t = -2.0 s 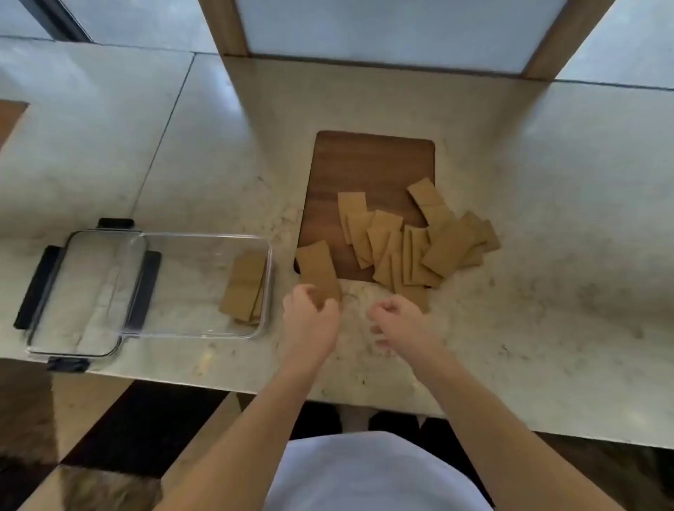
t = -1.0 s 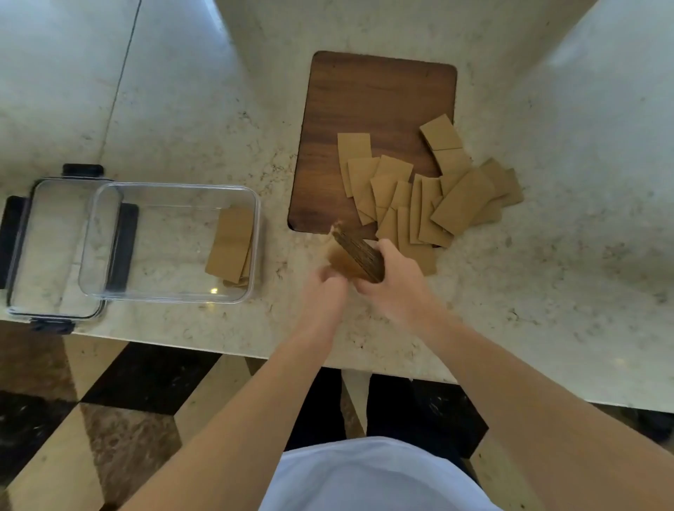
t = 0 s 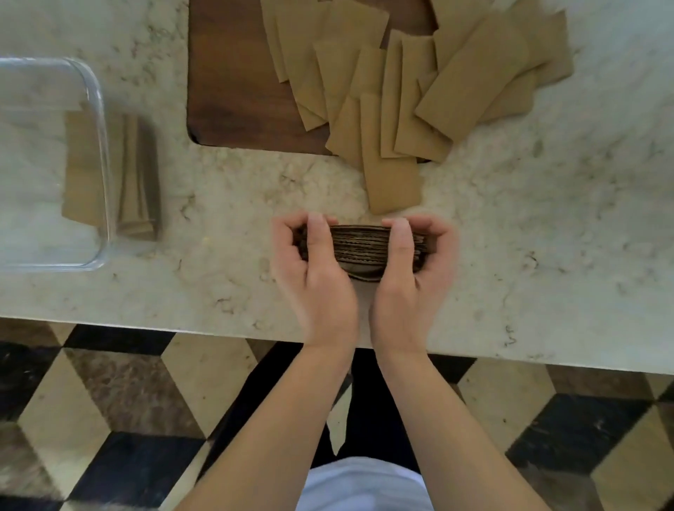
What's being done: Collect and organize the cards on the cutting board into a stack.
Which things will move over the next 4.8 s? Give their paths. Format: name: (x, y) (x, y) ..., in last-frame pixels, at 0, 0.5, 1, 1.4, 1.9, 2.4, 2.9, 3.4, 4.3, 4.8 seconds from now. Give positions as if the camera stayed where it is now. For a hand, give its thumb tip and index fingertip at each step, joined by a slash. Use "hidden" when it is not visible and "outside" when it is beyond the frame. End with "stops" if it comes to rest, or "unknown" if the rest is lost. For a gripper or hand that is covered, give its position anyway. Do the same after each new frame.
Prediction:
stack of brown cardboard cards: (360, 249) (364, 256) (365, 257) (370, 246) (372, 259) (375, 257) (378, 253) (376, 252) (372, 256) (382, 246)
small bunch of brown cardboard cards: (471, 77) (471, 77) (471, 77) (471, 77) (471, 77) (430, 69) (472, 57) (477, 57) (373, 197) hidden
left hand: (309, 217)/(320, 219) (311, 224)/(329, 220) (305, 218)/(334, 223) (321, 212)/(324, 210) (335, 218)/(337, 224) (337, 213)/(345, 224) (339, 211)/(350, 222) (339, 209)/(350, 222) (333, 215)/(324, 189) (333, 209)/(351, 210)
right hand: (404, 223)/(399, 223) (408, 219)/(410, 216) (415, 218)/(409, 210) (406, 223)/(399, 229) (439, 124)/(488, 103) (390, 116)/(449, 36) (428, 85)/(514, 23) (488, 112)/(491, 44) (410, 210)/(402, 205) (454, 212)/(438, 180)

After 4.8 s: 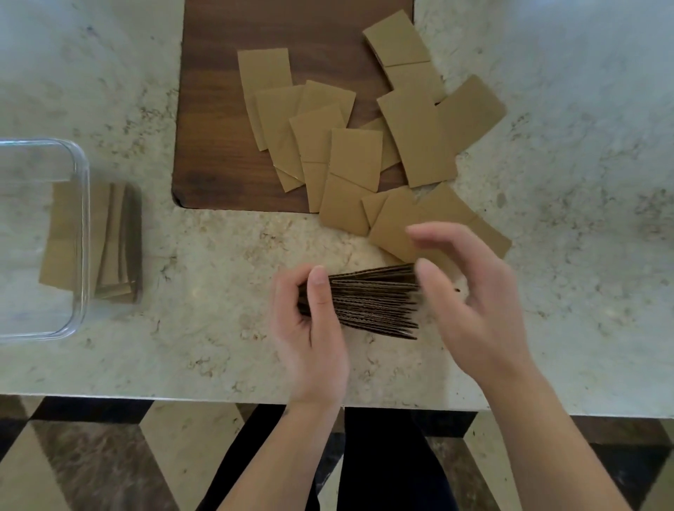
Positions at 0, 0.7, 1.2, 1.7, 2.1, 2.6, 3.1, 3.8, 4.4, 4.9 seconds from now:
stack of brown cardboard cards: (358, 300) (356, 319) (356, 326) (361, 330) (361, 332) (350, 327) (366, 319) (360, 284) (362, 289) (361, 291)
small bunch of brown cardboard cards: (427, 221) (427, 221) (427, 221) (414, 215) (404, 222) (342, 278) hidden hidden hidden hidden
small bunch of brown cardboard cards: (417, 135) (417, 135) (417, 135) (417, 135) (417, 135) (417, 135) (417, 135) (417, 135) (353, 171) (337, 158)
left hand: (308, 266)/(327, 265) (306, 290)/(315, 286) (317, 301)/(324, 297) (322, 300)/(331, 309) (322, 302)/(331, 309) (311, 305)/(295, 266) (326, 281)/(330, 288) (315, 257)/(330, 261) (315, 261)/(330, 265) (315, 262)/(332, 268)
right hand: (426, 263)/(409, 233) (401, 312)/(413, 262) (392, 278)/(377, 296) (383, 244)/(471, 206) (395, 251)/(436, 220) (368, 298)/(342, 281) (406, 303)/(391, 282) (425, 139)/(472, 132) (338, 168)/(351, 166) (323, 165)/(334, 150)

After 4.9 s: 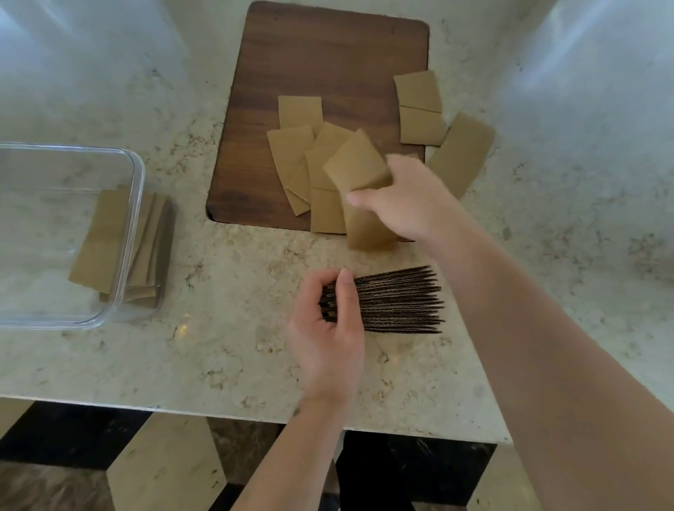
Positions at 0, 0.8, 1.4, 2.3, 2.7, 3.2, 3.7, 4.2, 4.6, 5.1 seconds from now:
stack of brown cardboard cards: (382, 302) (383, 296) (383, 307) (380, 308) (370, 305) (376, 303) (341, 306) (337, 311) (341, 310) (340, 316)
small bunch of brown cardboard cards: (420, 107) (420, 107) (420, 107) (410, 201) (348, 265) hidden hidden hidden hidden hidden
small bunch of brown cardboard cards: (312, 165) (312, 165) (312, 165) (312, 165) (312, 165) (312, 165) (312, 165) (302, 153) (332, 142) (298, 263)
left hand: (341, 272)/(355, 280) (345, 267)/(355, 264) (350, 271)/(351, 277) (348, 272)/(344, 267) (347, 267)/(330, 251) (328, 271)/(341, 270) (296, 274)/(305, 278) (295, 279)/(306, 278) (295, 280)/(306, 277) (297, 281)/(242, 247)
right hand: (350, 189)/(359, 178) (431, 270)/(406, 257) (429, 133)/(497, 130) (407, 219)/(403, 199) (364, 260)/(347, 273) (407, 292)/(407, 257) (352, 224)/(359, 237) (289, 155)/(339, 133) (329, 152)/(336, 137) (345, 251)/(327, 252)

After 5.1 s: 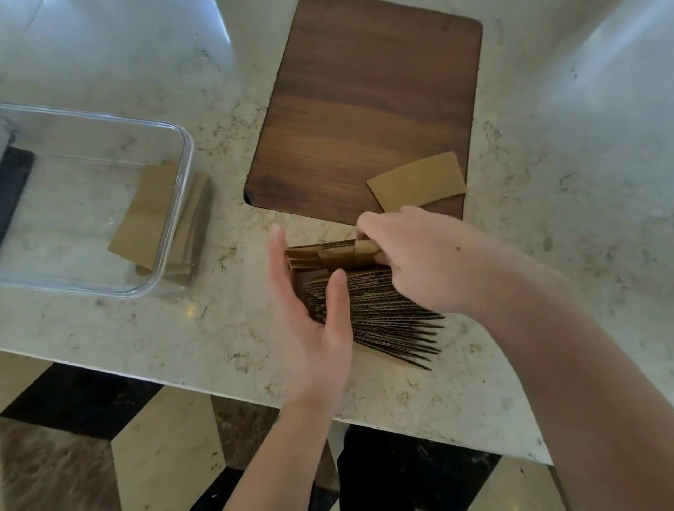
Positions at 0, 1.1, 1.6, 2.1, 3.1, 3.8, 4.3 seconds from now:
stack of brown cardboard cards: (374, 313) (399, 299) (396, 307) (396, 301) (400, 314) (408, 303) (413, 290)
left hand: (333, 273)/(281, 234) (362, 277)/(375, 262) (345, 268)/(361, 260) (354, 252)/(369, 255) (335, 265)/(359, 256) (407, 292)/(381, 253) (392, 331)/(373, 236)
right hand: (384, 248)/(365, 246) (436, 284)/(436, 252) (441, 285)/(427, 271) (453, 229)/(429, 233) (420, 330)/(428, 264) (411, 373)/(432, 249) (418, 328)/(442, 244)

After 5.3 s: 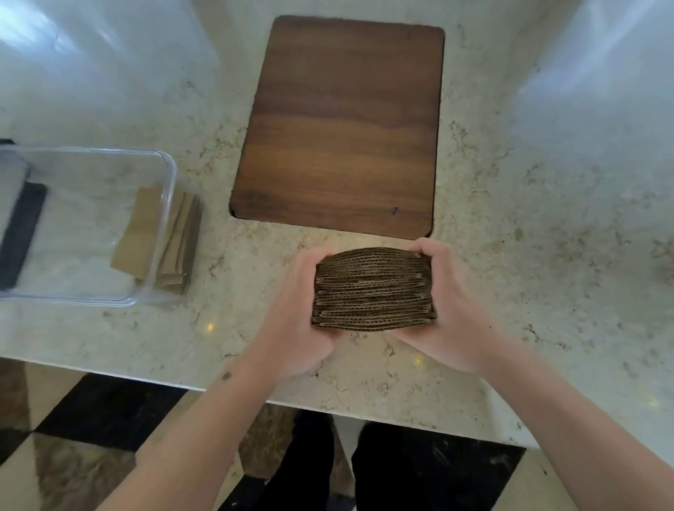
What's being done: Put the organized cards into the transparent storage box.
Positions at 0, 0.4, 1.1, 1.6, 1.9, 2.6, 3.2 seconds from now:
stack of brown cardboard cards: (373, 289) (263, 318) outside (15, 225) (12, 223) outside outside
left hand: (355, 318)/(341, 251) (283, 377)/(204, 305) outside outside outside outside outside
right hand: (378, 320)/(402, 247) (291, 413)/(278, 262) outside/(4, 150) outside/(47, 209) outside/(73, 187) (0, 202)/(23, 203) outside/(10, 209)

